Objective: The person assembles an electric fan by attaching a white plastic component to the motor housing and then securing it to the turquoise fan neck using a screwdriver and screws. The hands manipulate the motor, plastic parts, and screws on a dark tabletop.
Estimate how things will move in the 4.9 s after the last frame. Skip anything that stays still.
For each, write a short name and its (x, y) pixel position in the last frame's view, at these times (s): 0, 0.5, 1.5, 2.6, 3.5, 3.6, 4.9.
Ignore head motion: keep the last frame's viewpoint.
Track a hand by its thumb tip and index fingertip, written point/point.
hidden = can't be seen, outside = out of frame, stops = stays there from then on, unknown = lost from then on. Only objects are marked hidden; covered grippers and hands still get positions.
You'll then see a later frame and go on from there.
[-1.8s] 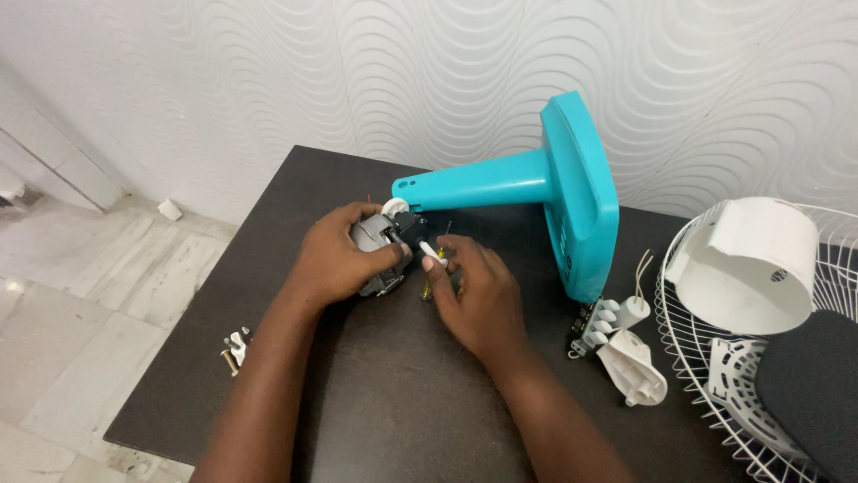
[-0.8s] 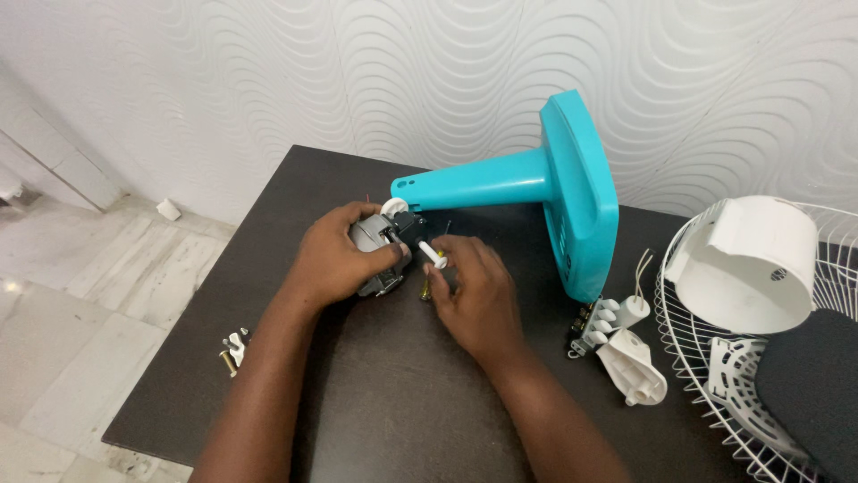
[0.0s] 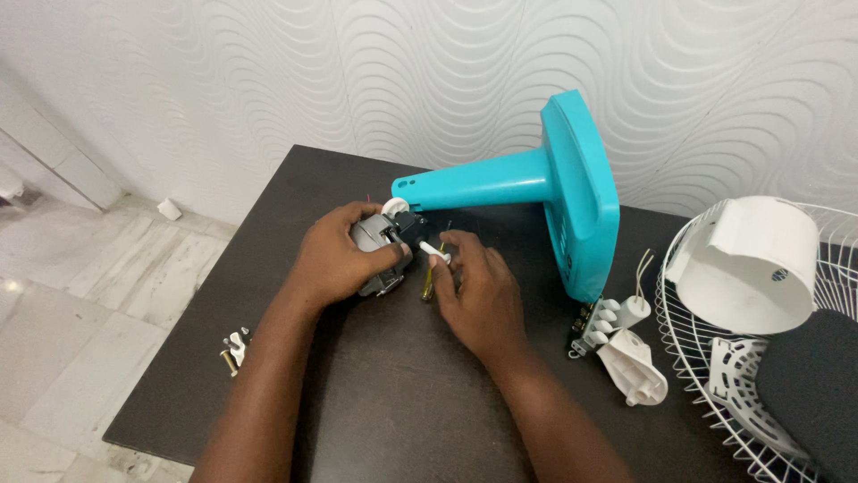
right hand: (434, 263)/(445, 237) (431, 271)/(443, 227) (434, 270)/(449, 220) (436, 265)/(446, 217) stops

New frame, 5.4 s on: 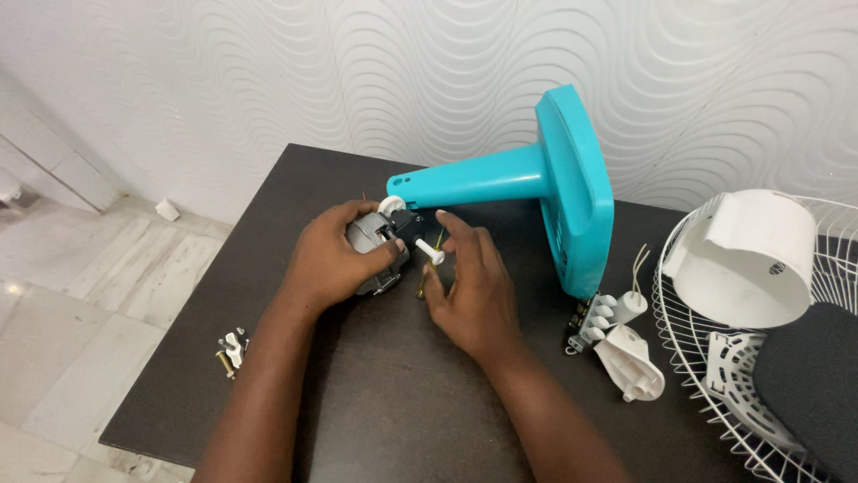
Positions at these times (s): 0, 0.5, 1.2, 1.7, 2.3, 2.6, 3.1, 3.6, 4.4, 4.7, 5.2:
right hand: (430, 274)/(444, 217) (427, 262)/(448, 213) (430, 254)/(448, 270) (427, 264)/(443, 259) (433, 264)/(448, 258) (431, 261)/(446, 268) (431, 267)/(441, 256) (427, 264)/(446, 263) (433, 268)/(447, 260) (439, 272)/(443, 260) (437, 259)/(455, 270)

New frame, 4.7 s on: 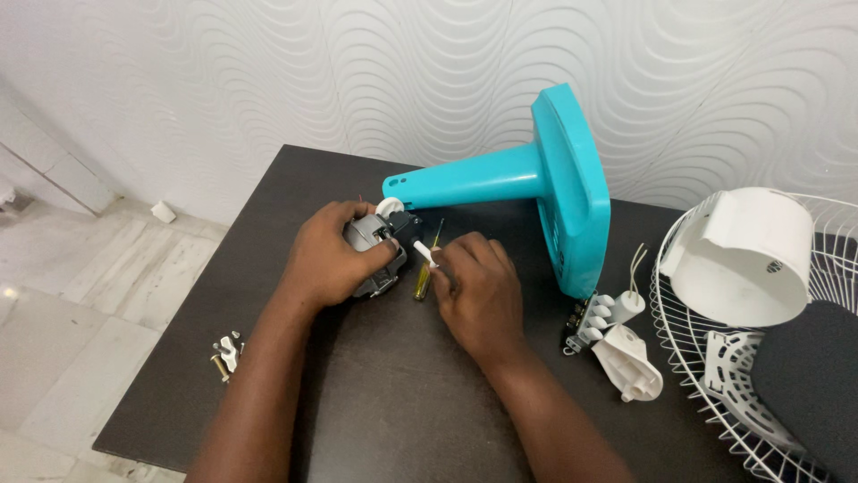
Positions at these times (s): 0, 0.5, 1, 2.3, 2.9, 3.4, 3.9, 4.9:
yellow-handled screwdriver: (426, 268) (426, 268) (426, 268) (426, 268) (426, 268) (426, 268) (426, 268) (442, 249)
left hand: (393, 247)/(372, 214) (394, 248)/(372, 215) (394, 250)/(373, 218) (393, 248)/(373, 218) (392, 249)/(373, 218) (393, 247)/(373, 215) (394, 243)/(370, 214) (366, 213)/(361, 214)
right hand: (434, 271)/(437, 259) (432, 258)/(450, 269) (429, 260)/(445, 262) (425, 263)/(441, 260) (430, 255)/(436, 253) (425, 264)/(436, 231) (425, 268)/(438, 236) (443, 279)/(446, 256)

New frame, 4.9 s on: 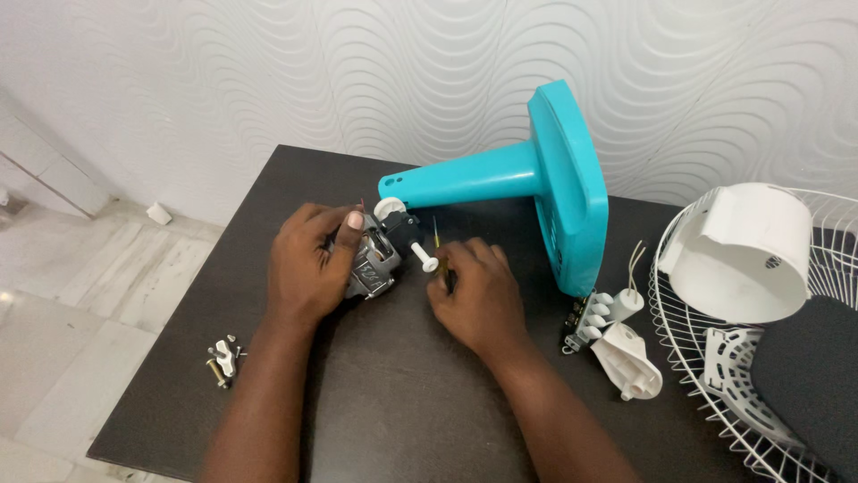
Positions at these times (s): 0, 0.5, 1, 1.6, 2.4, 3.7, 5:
grey fan motor with white knob: (373, 250) (377, 257) (371, 255) (353, 246) (303, 226) (306, 220) (306, 220)
yellow-handled screwdriver: (438, 251) (439, 253) (438, 254) (442, 258) (435, 258) (452, 268) (438, 268)
left hand: (360, 215)/(356, 216) (371, 228)/(362, 224) (353, 212)/(349, 214) (359, 223)/(345, 207) (297, 202)/(298, 188) (441, 260)/(445, 241) (452, 277)/(446, 266)
right hand: (440, 281)/(442, 257) (446, 275)/(444, 249) (450, 275)/(447, 250) (445, 273)/(445, 250) (450, 276)/(445, 252) (454, 273)/(455, 252) (520, 305)/(531, 307)

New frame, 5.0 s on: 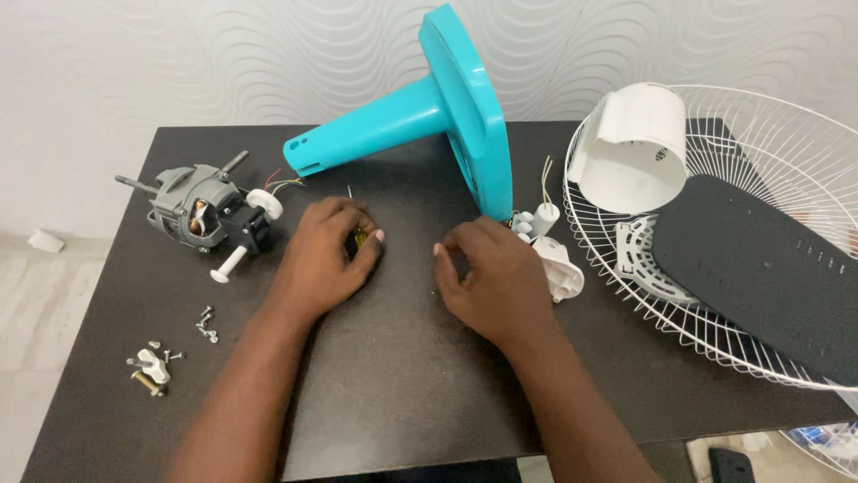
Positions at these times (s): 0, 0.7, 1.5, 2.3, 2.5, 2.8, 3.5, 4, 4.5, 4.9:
white plastic neck joint: (559, 271) (529, 284) (387, 245) (379, 205) (377, 202) (362, 201) (366, 201) (349, 205) (298, 179) (291, 172)
turquoise fan base with neck: (437, 113) (437, 113) (437, 113) (437, 113) (437, 113) (437, 113) (454, 114) (465, 117) (477, 117) (493, 112)
left hand: (375, 240)/(367, 230) (373, 238)/(368, 226) (356, 236)/(364, 218) (384, 239)/(362, 205) (377, 226)/(356, 210) (356, 199)/(346, 205) (358, 202)/(345, 203) (342, 202)/(331, 202) (286, 180)/(272, 177) (278, 182)/(268, 183)
right hand: (443, 251)/(454, 250) (529, 285)/(543, 275) (369, 222)/(393, 223) (401, 167)/(402, 165) (400, 164)/(403, 163) (395, 163)/(412, 150) (398, 160)/(426, 139) (405, 156)/(416, 141) (415, 148)/(427, 133) (436, 134)/(439, 124)

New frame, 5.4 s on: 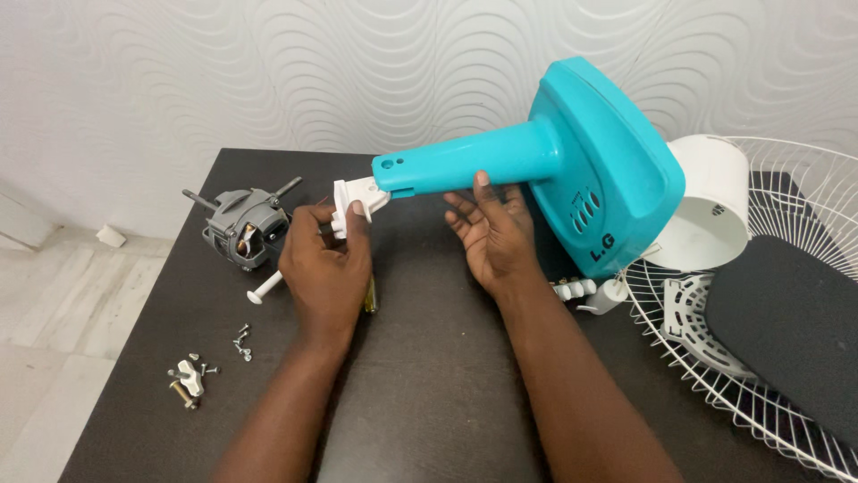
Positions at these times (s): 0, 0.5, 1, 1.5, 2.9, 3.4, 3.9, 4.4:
white plastic neck joint: (358, 200) (376, 202) (371, 207) (364, 202) (364, 217) (366, 222) stops
turquoise fan base with neck: (555, 157) (561, 162) (565, 164) (565, 165) (544, 166) stops
left hand: (357, 207)/(339, 217) (385, 216)/(357, 211) (384, 219)/(355, 219) (381, 210)/(351, 205) (394, 232)/(348, 169) (384, 236)/(367, 178) (383, 236)/(369, 181) (387, 238)/(379, 185)
right hand: (480, 177)/(486, 165) (488, 175)/(476, 167) (492, 174)/(477, 167) (492, 172)/(469, 166) (465, 179)/(459, 175) stops

